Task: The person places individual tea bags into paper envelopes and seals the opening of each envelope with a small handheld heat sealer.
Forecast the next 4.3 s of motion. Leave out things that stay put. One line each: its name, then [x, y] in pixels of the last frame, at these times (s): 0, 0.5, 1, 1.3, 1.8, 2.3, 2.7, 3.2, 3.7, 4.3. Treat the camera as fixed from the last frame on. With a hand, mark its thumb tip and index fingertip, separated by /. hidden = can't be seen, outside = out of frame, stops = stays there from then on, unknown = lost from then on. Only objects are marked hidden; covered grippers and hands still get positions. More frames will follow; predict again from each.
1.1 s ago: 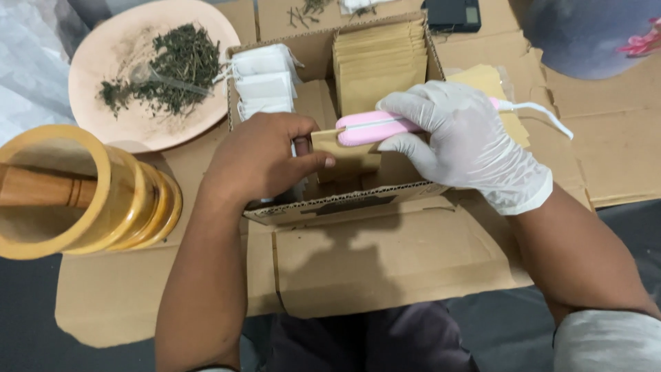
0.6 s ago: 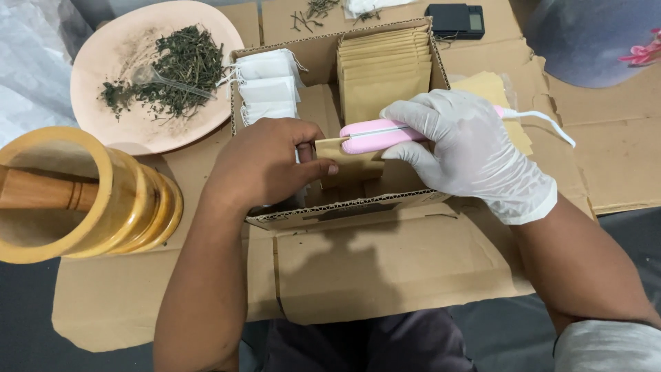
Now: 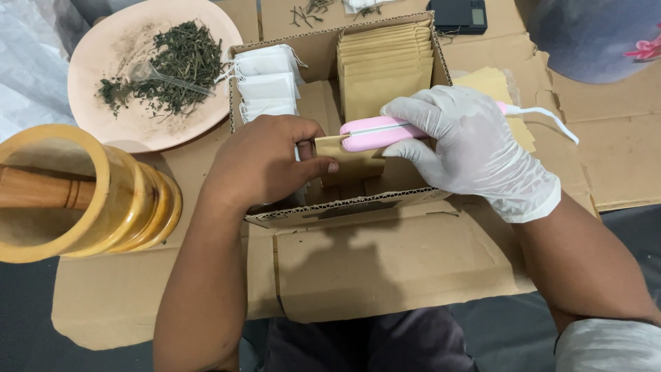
pink handheld heat sealer: [393, 130] [394, 130] [394, 131] [393, 138] [390, 143] [391, 140] stops
left hand: [335, 163]/[301, 166] [333, 164]/[307, 163] [334, 164]/[314, 158] [330, 180]/[306, 169] [328, 184]/[302, 169] [332, 175]/[314, 164] [332, 168]/[303, 179] stops
right hand: [393, 137]/[392, 111] [392, 137]/[392, 110] [392, 136]/[391, 110] [390, 144]/[390, 119] [390, 149]/[386, 127] [390, 146]/[390, 120] [391, 145]/[391, 112] stops

